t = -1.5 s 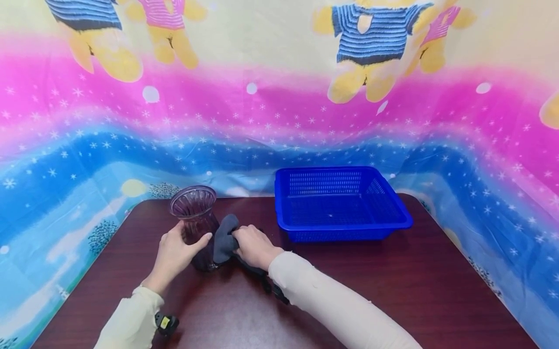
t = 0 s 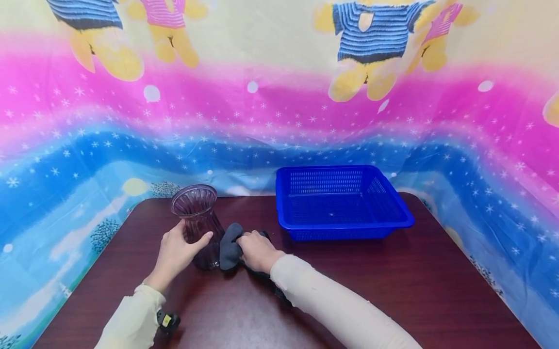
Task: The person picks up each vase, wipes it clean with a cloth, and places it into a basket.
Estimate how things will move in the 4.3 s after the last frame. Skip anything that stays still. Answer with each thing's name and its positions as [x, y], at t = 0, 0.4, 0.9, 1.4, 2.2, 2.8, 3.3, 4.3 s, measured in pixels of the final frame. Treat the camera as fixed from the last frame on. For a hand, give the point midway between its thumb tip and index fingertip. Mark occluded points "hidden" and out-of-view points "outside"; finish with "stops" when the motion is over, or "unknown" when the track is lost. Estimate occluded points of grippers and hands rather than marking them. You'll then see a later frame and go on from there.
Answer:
dark gray cloth: [233, 248] [231, 244] [226, 233] [222, 228] [226, 235] [231, 244] stops
right hand: [242, 256] [240, 250] [235, 239] [232, 234] [236, 242] [241, 251] stops

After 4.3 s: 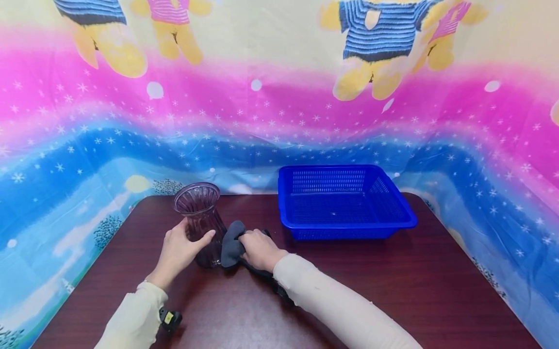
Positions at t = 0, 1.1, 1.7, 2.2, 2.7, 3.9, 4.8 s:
dark gray cloth: [235, 246] [227, 231] [224, 225] [228, 233] [233, 243] [235, 247] [231, 239]
right hand: [244, 253] [236, 237] [233, 232] [237, 240] [243, 251] [245, 255] [239, 247]

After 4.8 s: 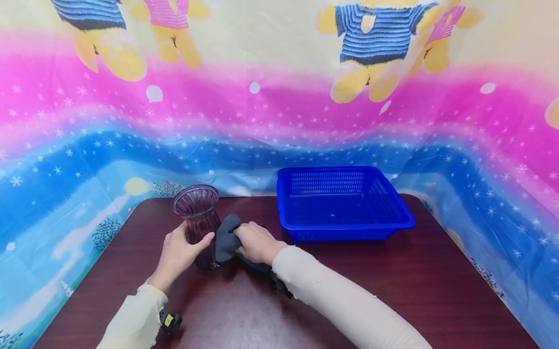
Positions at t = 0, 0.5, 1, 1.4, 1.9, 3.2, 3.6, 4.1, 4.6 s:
dark gray cloth: [230, 240] [226, 230] [224, 228] [228, 235] [232, 244] [235, 249] stops
right hand: [238, 248] [233, 237] [232, 235] [235, 242] [241, 252] [245, 258] stops

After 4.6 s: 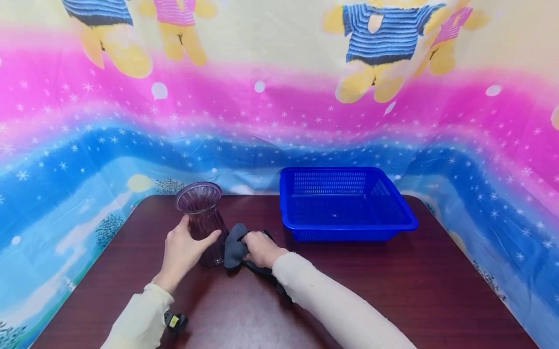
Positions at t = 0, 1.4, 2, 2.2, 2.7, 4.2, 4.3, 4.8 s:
dark gray cloth: [237, 248] [237, 248] [236, 247] [235, 246] [231, 236] [232, 235] [232, 237] [235, 245]
right hand: [246, 258] [245, 257] [245, 257] [244, 254] [239, 245] [239, 244] [240, 246] [245, 253]

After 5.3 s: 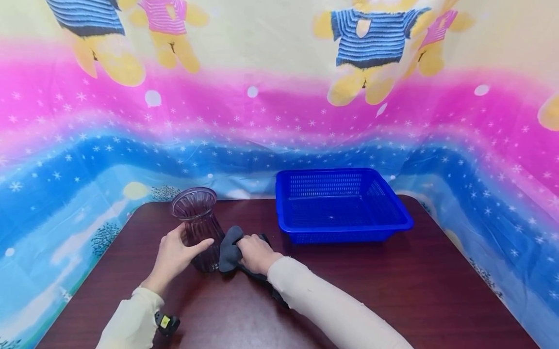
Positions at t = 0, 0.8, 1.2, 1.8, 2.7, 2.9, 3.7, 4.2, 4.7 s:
dark gray cloth: [232, 251] [229, 245] [226, 237] [222, 228] [230, 243] [230, 245] [232, 250] [229, 244] [225, 234]
right hand: [243, 260] [238, 252] [233, 244] [230, 233] [238, 251] [241, 254] [242, 258] [239, 253] [232, 241]

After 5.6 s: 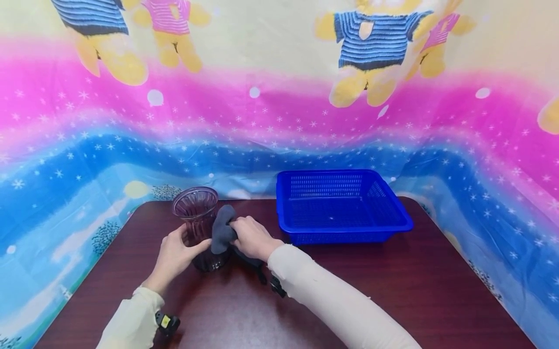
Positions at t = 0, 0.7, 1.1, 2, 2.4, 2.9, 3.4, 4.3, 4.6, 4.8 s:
dark gray cloth: [226, 233] [231, 247] [233, 250] [230, 245] [226, 236] [222, 229] [223, 228] [231, 246] [233, 249] [232, 251]
right hand: [233, 240] [241, 256] [243, 258] [239, 253] [234, 243] [229, 234] [229, 235] [239, 254] [241, 257] [243, 258]

